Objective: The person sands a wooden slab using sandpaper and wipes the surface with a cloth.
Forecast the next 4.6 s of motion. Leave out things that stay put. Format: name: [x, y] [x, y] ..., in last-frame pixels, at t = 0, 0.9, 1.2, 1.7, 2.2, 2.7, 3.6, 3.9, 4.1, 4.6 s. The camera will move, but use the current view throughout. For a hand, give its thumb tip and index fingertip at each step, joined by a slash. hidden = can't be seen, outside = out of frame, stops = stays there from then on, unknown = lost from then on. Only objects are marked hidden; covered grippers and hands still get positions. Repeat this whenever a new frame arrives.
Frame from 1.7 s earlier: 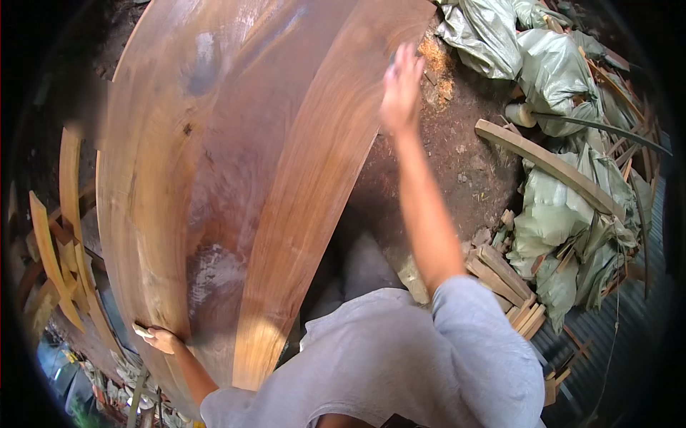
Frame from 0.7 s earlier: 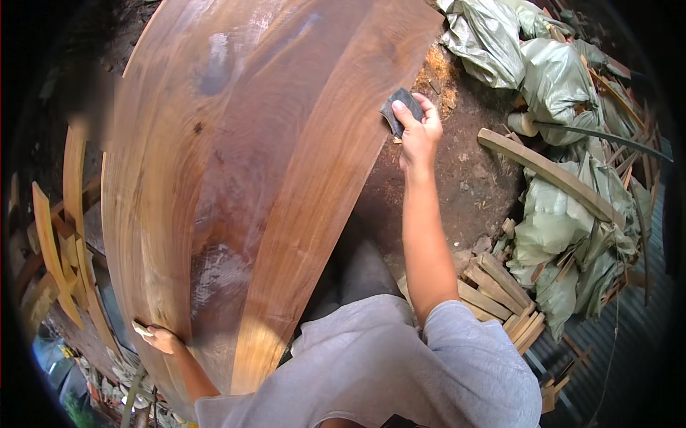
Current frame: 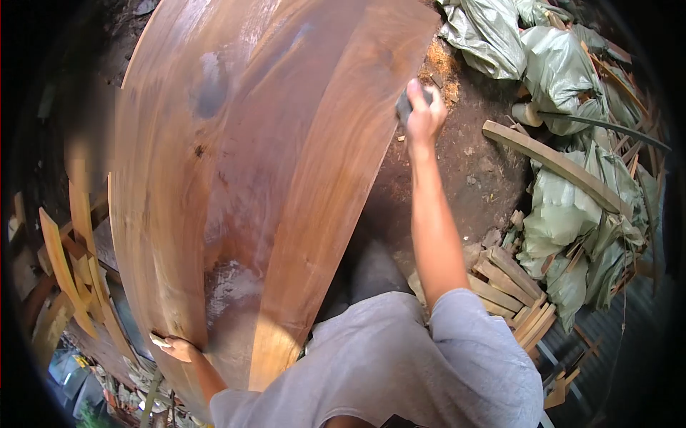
dark gray folded sandpaper: [408, 104] [415, 72] [423, 62] [404, 103] [374, 172] [366, 205] [392, 132] [367, 190] [393, 129] [427, 35]
right hand: [412, 80]/[412, 89] [425, 55]/[422, 64] [429, 43]/[425, 53] [413, 82]/[407, 94] [388, 144]/[384, 156] [373, 177]/[372, 189] [397, 108]/[392, 119] [372, 162]/[375, 178] [394, 115]/[390, 126] [428, 17]/[435, 26]

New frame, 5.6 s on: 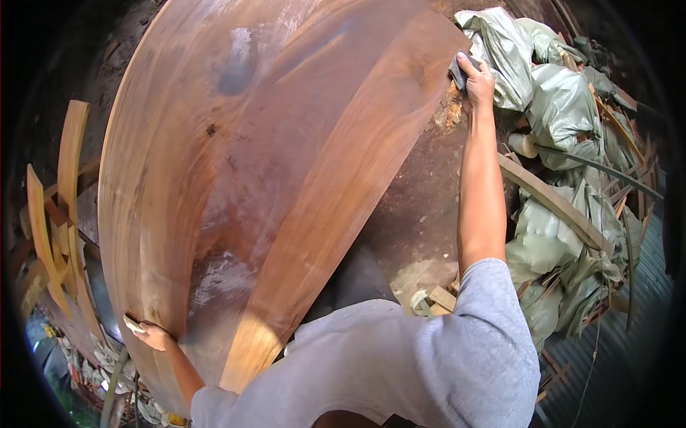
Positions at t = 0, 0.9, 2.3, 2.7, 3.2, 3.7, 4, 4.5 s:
dark gray folded sandpaper: [461, 71] [434, 93] [423, 234] [390, 262] [359, 282] [345, 283] [359, 278] [366, 263]
left hand: [138, 322]/[132, 328] [139, 323]/[133, 327] [139, 323]/[131, 326] [216, 300]/[184, 297] [347, 299]/[344, 273] [315, 264]/[318, 258] [351, 291]/[342, 270] [360, 272]/[356, 257]
right hand: [459, 54]/[458, 56] [440, 70]/[461, 68] [454, 209]/[407, 190] [423, 232]/[370, 217] [367, 276]/[330, 250] [355, 285]/[344, 276] [364, 280]/[358, 273] [370, 270]/[396, 235]

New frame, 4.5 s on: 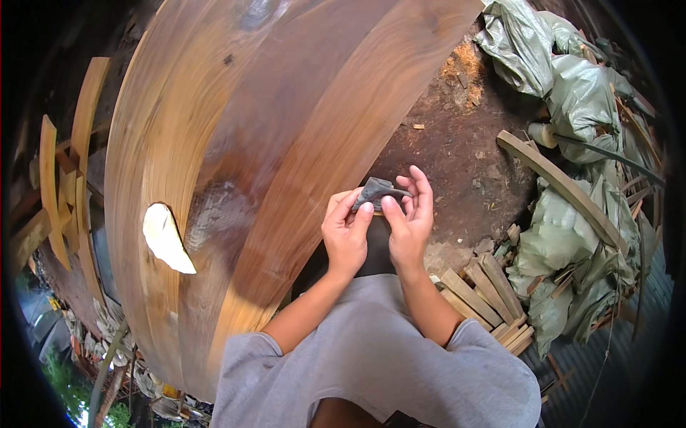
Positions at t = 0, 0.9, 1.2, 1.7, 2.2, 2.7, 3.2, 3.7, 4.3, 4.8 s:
dark gray folded sandpaper: [376, 194] [424, 75] [438, 64] [427, 79] [390, 141] [426, 96] [446, 63] [469, 41] [470, 32] [456, 46]
left hand: [369, 204]/[365, 188] [155, 214]/[139, 206] [156, 213]/[140, 205] [156, 213]/[139, 206] [156, 213]/[139, 205] [156, 212]/[140, 203] [155, 212]/[139, 204] [155, 213]/[137, 204] [155, 213]/[141, 213] [155, 215]/[139, 214]
right hand: [380, 200]/[410, 167] [430, 50]/[436, 64] [447, 42]/[449, 56] [438, 58]/[442, 72] [382, 120]/[414, 118] [422, 76]/[423, 90] [446, 41]/[433, 57] [472, 26]/[460, 35] [475, 16]/[464, 24] [452, 28]/[449, 40]

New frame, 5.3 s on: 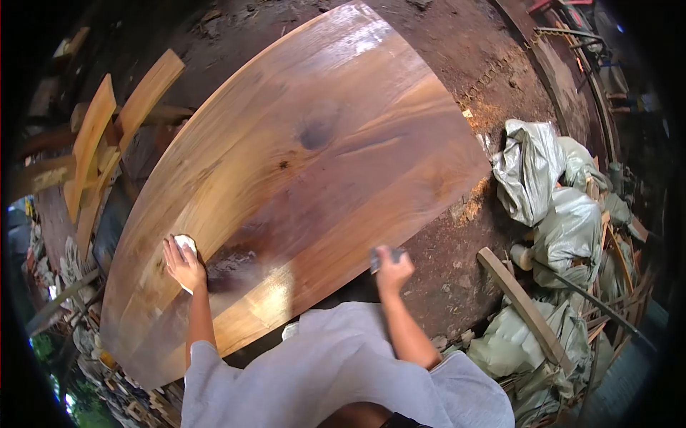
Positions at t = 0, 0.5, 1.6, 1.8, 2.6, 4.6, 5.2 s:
dark gray folded sandpaper: [385, 258] [359, 272] [358, 115] [354, 114] hidden hidden hidden
round white cloth pad: [185, 255] [185, 255] [185, 255] [185, 255] [185, 255] [249, 259] [316, 253]
left hand: [184, 245]/[169, 236] [183, 247]/[168, 238] [160, 256]/[147, 250] [160, 255]/[146, 249] [157, 254]/[144, 247] [259, 239]/[230, 227] [206, 297]/[196, 289]
right hand: [381, 242]/[388, 253] [353, 258]/[360, 267] [353, 98]/[366, 83] [345, 101]/[354, 79] [302, 34]/[307, 19] [396, 195]/[395, 182] [327, 274]/[325, 261]

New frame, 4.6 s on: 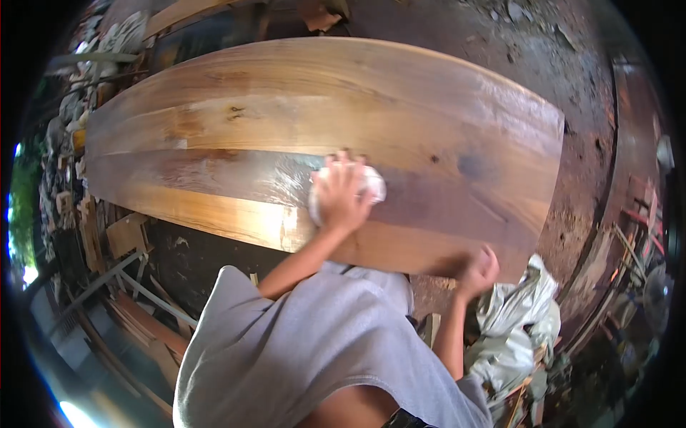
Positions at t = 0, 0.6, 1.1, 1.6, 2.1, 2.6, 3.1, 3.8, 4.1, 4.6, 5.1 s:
round white cloth pad: [346, 194] [399, 238] [466, 268] [470, 264] [522, 277] [470, 278] [412, 266] [465, 286] [517, 279] [360, 188] [293, 149]
left hand: [371, 189]/[359, 158] [270, 184]/[265, 169] [268, 134]/[255, 117] [270, 134]/[255, 117] [272, 135]/[258, 119] [275, 136]/[259, 120] [464, 243]/[477, 230] [482, 285]/[508, 266] [360, 264]/[376, 247] [218, 164]/[208, 152] [214, 148]/[202, 140]
right hand: [481, 256]/[486, 248] [395, 259]/[401, 250] [468, 260]/[489, 255] [434, 266]/[459, 264] [524, 275]/[534, 282] [480, 282]/[482, 275] [424, 275]/[421, 268] [472, 289]/[485, 291] [503, 269]/[520, 271] [357, 204]/[371, 182] [285, 173]/[287, 141]

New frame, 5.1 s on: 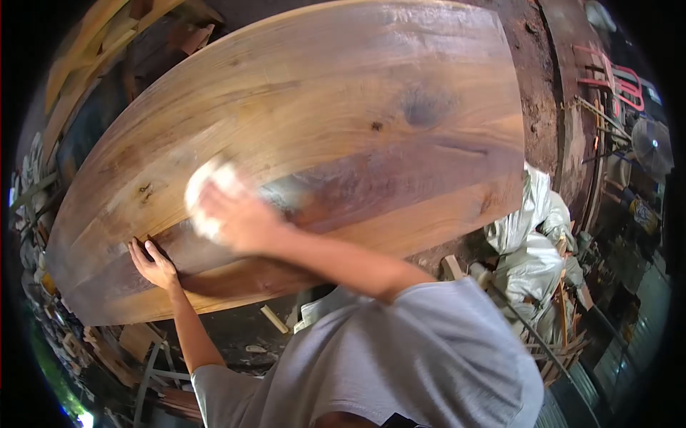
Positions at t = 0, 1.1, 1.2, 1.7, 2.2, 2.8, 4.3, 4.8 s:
round white cloth pad: [217, 199] [430, 2] [487, 17] [497, 98] [82, 192] [203, 182] [161, 258] [100, 299]
left hand: [146, 241]/[132, 240] [145, 239]/[132, 236] [144, 238]/[132, 237] [143, 238]/[126, 237] [135, 254]/[124, 244] [101, 291]/[95, 287] [91, 311]/[85, 306] [83, 306]/[78, 303]
right hand: [220, 232]/[202, 199] outside [473, 14]/[479, 4] [484, 82]/[500, 74] [76, 203]/[75, 187] [200, 190]/[197, 168] [147, 253]/[158, 242] [103, 305]/[93, 293]

